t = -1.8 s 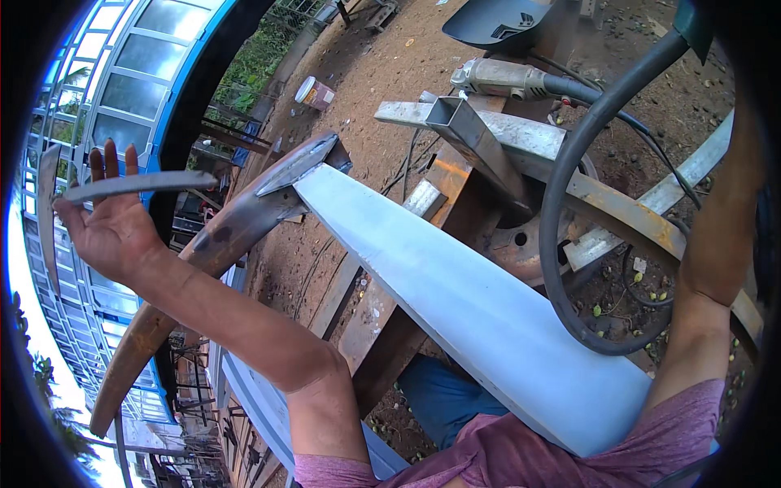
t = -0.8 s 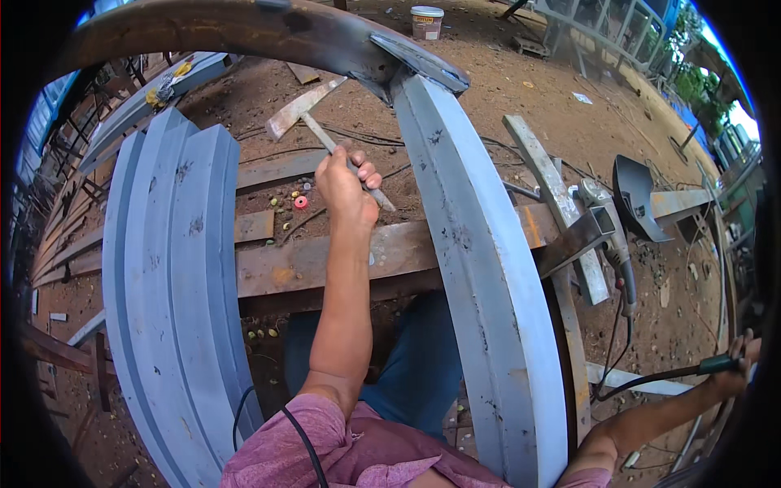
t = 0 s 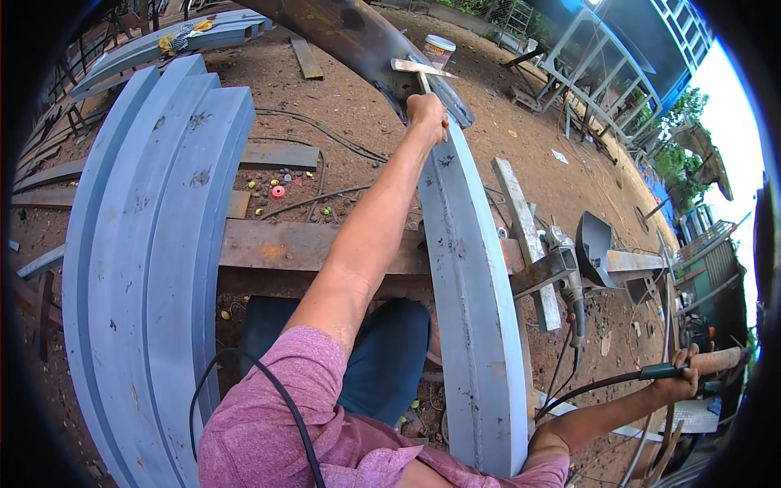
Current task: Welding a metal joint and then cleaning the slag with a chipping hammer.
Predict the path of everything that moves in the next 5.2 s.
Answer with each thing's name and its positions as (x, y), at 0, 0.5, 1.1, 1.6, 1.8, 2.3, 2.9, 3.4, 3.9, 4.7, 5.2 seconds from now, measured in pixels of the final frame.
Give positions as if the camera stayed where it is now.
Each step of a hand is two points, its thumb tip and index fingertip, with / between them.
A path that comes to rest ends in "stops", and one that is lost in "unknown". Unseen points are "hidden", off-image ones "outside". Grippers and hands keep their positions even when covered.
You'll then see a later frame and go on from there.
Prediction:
metal chipping hammer: (423, 81) (400, 94) (409, 91) (406, 91) (408, 87) (402, 84) (414, 86) (409, 86) (439, 99) (403, 94) (410, 100)
welding electrode holder with cable: (711, 362) (711, 355) (709, 341) (712, 329) (711, 327) (709, 321) (709, 311) stops
left hand: (430, 103)/(437, 106) (424, 113)/(429, 113) (422, 113)/(430, 117) (425, 114)/(433, 121) (426, 112)/(434, 118) (424, 110)/(430, 114) (424, 110)/(421, 114) (423, 115)/(423, 123) (439, 127)/(435, 133) (422, 120)/(425, 127) (424, 125)/(427, 130)
right hand: (684, 374)/(703, 342) (685, 366)/(699, 334) (684, 356)/(701, 320) (683, 352)/(703, 309) (683, 351)/(703, 307) (681, 345)/(698, 303) (677, 344)/(697, 296) stops

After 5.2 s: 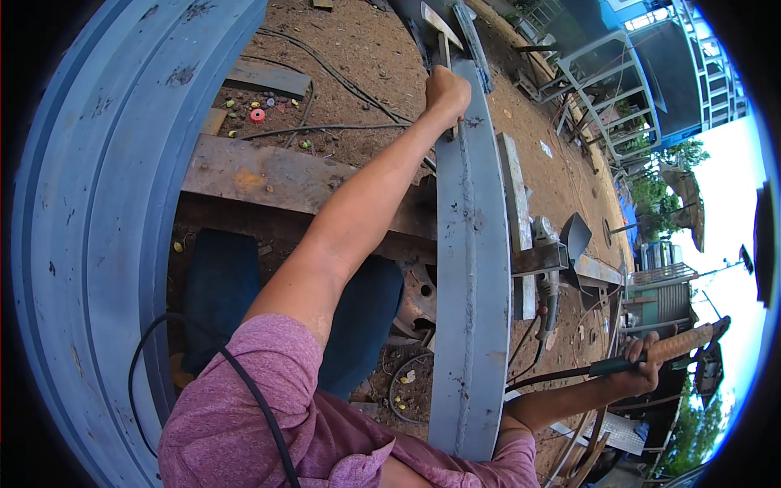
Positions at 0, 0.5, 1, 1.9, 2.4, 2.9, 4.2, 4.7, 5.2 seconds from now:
metal chipping hammer: (444, 44) (447, 37) (436, 39) (445, 35) (441, 33) (402, 19) (418, 37) (432, 19) (441, 32)
welding electrode holder with cable: (681, 344) (683, 341) (685, 339) (679, 315) (677, 314) (664, 317) (688, 301) (688, 304) (687, 308)
left hand: (451, 75)/(451, 80) (453, 67)/(452, 75) (443, 69)/(445, 74) (449, 65)/(446, 67) (438, 60)/(437, 64) (406, 38)/(417, 56) (459, 55)/(465, 61) (457, 42)/(458, 49) (466, 57)/(464, 61)
right hand: (646, 364)/(671, 323) (645, 363)/(672, 321) (645, 362)/(666, 324) (637, 344)/(648, 315) (632, 343)/(646, 311) (622, 345)/(639, 310) (633, 340)/(667, 292) (635, 338)/(671, 292) (636, 343)/(671, 297)

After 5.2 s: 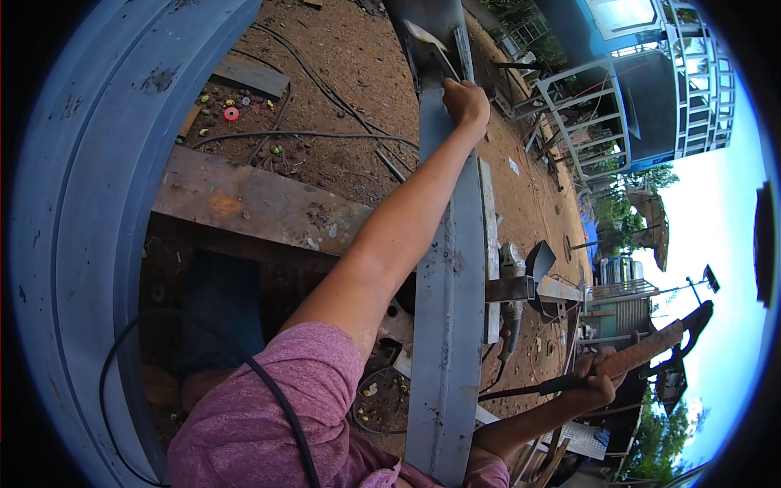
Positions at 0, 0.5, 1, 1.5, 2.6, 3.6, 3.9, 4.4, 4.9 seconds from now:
metal chipping hammer: (441, 56) (440, 45) (448, 52) (447, 54) (305, 114) (434, 13) (444, 12) (446, 12) (439, 10)
welding electrode holder with cable: (650, 348) (650, 341) (651, 351) (648, 342) (568, 302) (526, 286) (517, 288) stops
left hand: (462, 85)/(459, 88) (456, 75)/(456, 80) (449, 74)/(449, 78) (458, 84)/(456, 88) (298, 165)/(325, 176) (425, 48)/(421, 61) (428, 41)/(419, 47) (424, 36)/(412, 40) (420, 34)/(405, 39)
right hand: (601, 378)/(636, 336) (601, 371)/(636, 328) (600, 372)/(635, 330) (599, 372)/(634, 328) (532, 339)/(536, 342) (489, 336)/(509, 327) (481, 338)/(503, 325) stops

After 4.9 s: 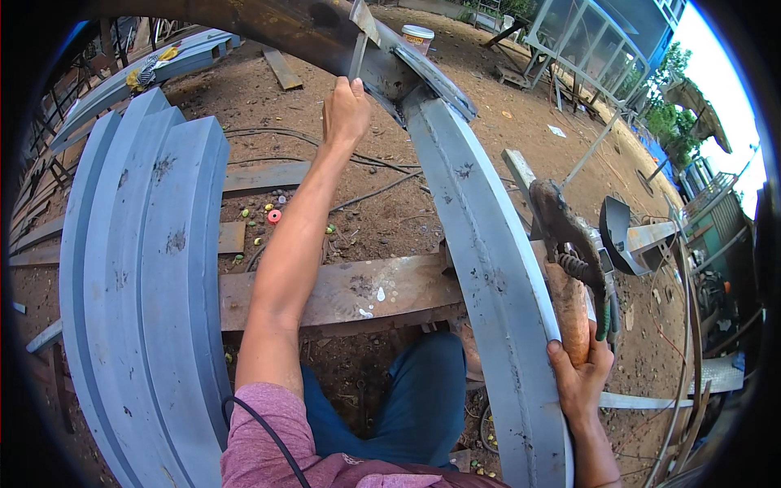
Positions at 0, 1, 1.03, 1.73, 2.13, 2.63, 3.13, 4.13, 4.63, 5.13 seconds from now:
metal chipping hammer: (360, 46) (348, 45) (345, 46) (352, 52) (372, 66) (311, 162) (319, 220) (344, 205) (341, 155) (370, 123)
welding electrode holder with cable: (569, 274) (566, 276) (565, 275) (572, 281) (582, 276) (597, 266) (609, 271) (611, 320) (572, 320) (696, 319)
left hand: (360, 79)/(354, 89) (337, 70)/(330, 82) (329, 72)/(323, 84) (344, 79)/(337, 94) (385, 93)/(388, 107) (360, 172)/(360, 175) (348, 255)/(359, 249) (373, 232)/(391, 230) (373, 181)/(393, 187) (395, 130)/(426, 116)
right hand: (553, 346)/(574, 321) (551, 346)/(573, 320) (550, 347)/(572, 321) (552, 349)/(576, 326) (558, 345)/(579, 321) (569, 337)/(589, 319) (582, 339)/(601, 317) (573, 375)/(599, 347) (559, 363)/(574, 345) (704, 396)/(705, 394)

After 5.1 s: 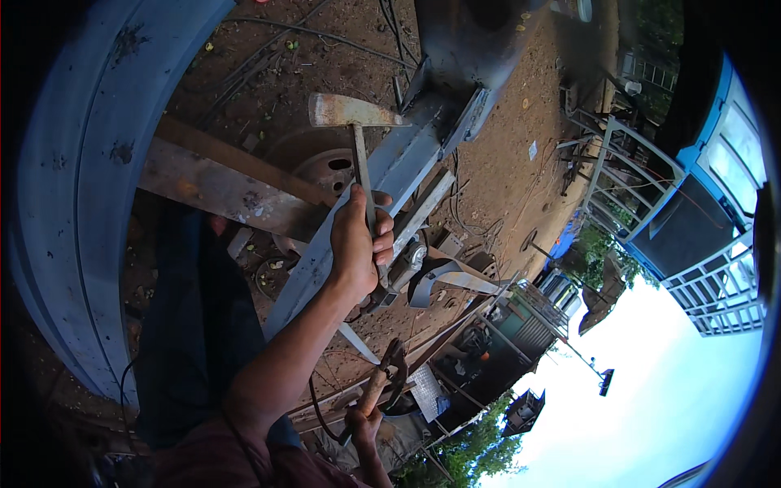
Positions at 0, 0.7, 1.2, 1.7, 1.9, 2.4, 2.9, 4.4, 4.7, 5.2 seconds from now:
metal chipping hammer: (360, 146) (454, 125) (439, 119) (409, 125) (413, 119) (423, 125) (439, 125) (404, 86) (395, 83) (362, 87)
welding electrode holder with cable: (382, 382) (414, 442) (422, 427) (411, 431) (415, 424) (421, 417) (416, 409) (375, 391) (357, 390) (353, 370)
left hand: (358, 190)/(386, 204) (476, 158)/(496, 178) (453, 158)/(474, 177) (449, 160)/(470, 180) (448, 156)/(470, 175) (450, 161)/(464, 179) (455, 163)/(476, 185) (399, 128)/(393, 147) (371, 110)/(354, 122) (336, 115)/(319, 124)
right hand: (351, 410)/(352, 410) (394, 436)/(396, 437) (396, 430)/(398, 430) (392, 427)/(391, 429) (390, 429)/(390, 430) (391, 430)/(392, 432) (383, 428)/(385, 427) (349, 422)/(351, 424) (333, 417)/(334, 418) (326, 395)/(333, 394)

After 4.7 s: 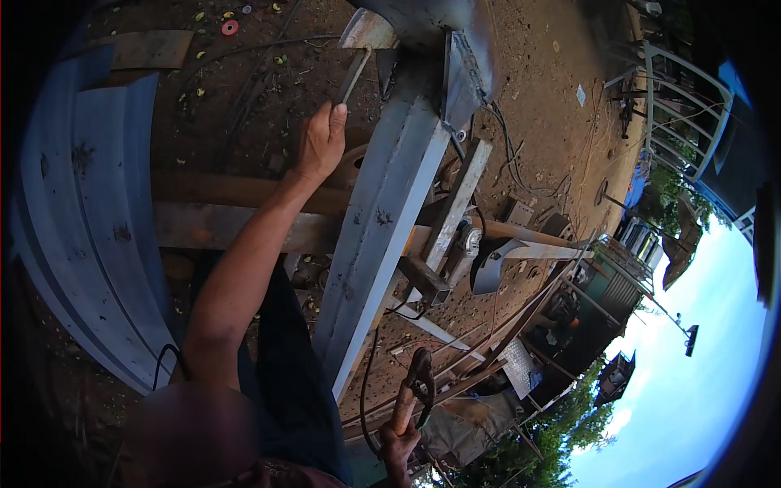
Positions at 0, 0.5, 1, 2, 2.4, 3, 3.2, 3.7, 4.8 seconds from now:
metal chipping hammer: (360, 63) (328, 81) (331, 61) (330, 97) (348, 130) (353, 108) (349, 128) (331, 101) (343, 58)
welding electrode holder with cable: (411, 395) (410, 373) (399, 377) (390, 376) (384, 375) (390, 378) (388, 376) (377, 374) (354, 336)
left hand: (342, 103)/(336, 120) (309, 122)/(302, 135) (311, 101)/(303, 117) (309, 126)/(296, 141) (318, 150)/(300, 151) (321, 135)/(302, 132) (315, 137)/(298, 128) (303, 124)/(283, 139) (320, 94)/(307, 120)
right hand: (386, 425)/(388, 425) (382, 401)/(390, 400) (373, 403)/(399, 386) (367, 398)/(389, 393) (361, 398)/(383, 391) (365, 398)/(380, 391) (361, 397)/(376, 393) (352, 389)/(368, 385) (334, 350)/(350, 358)

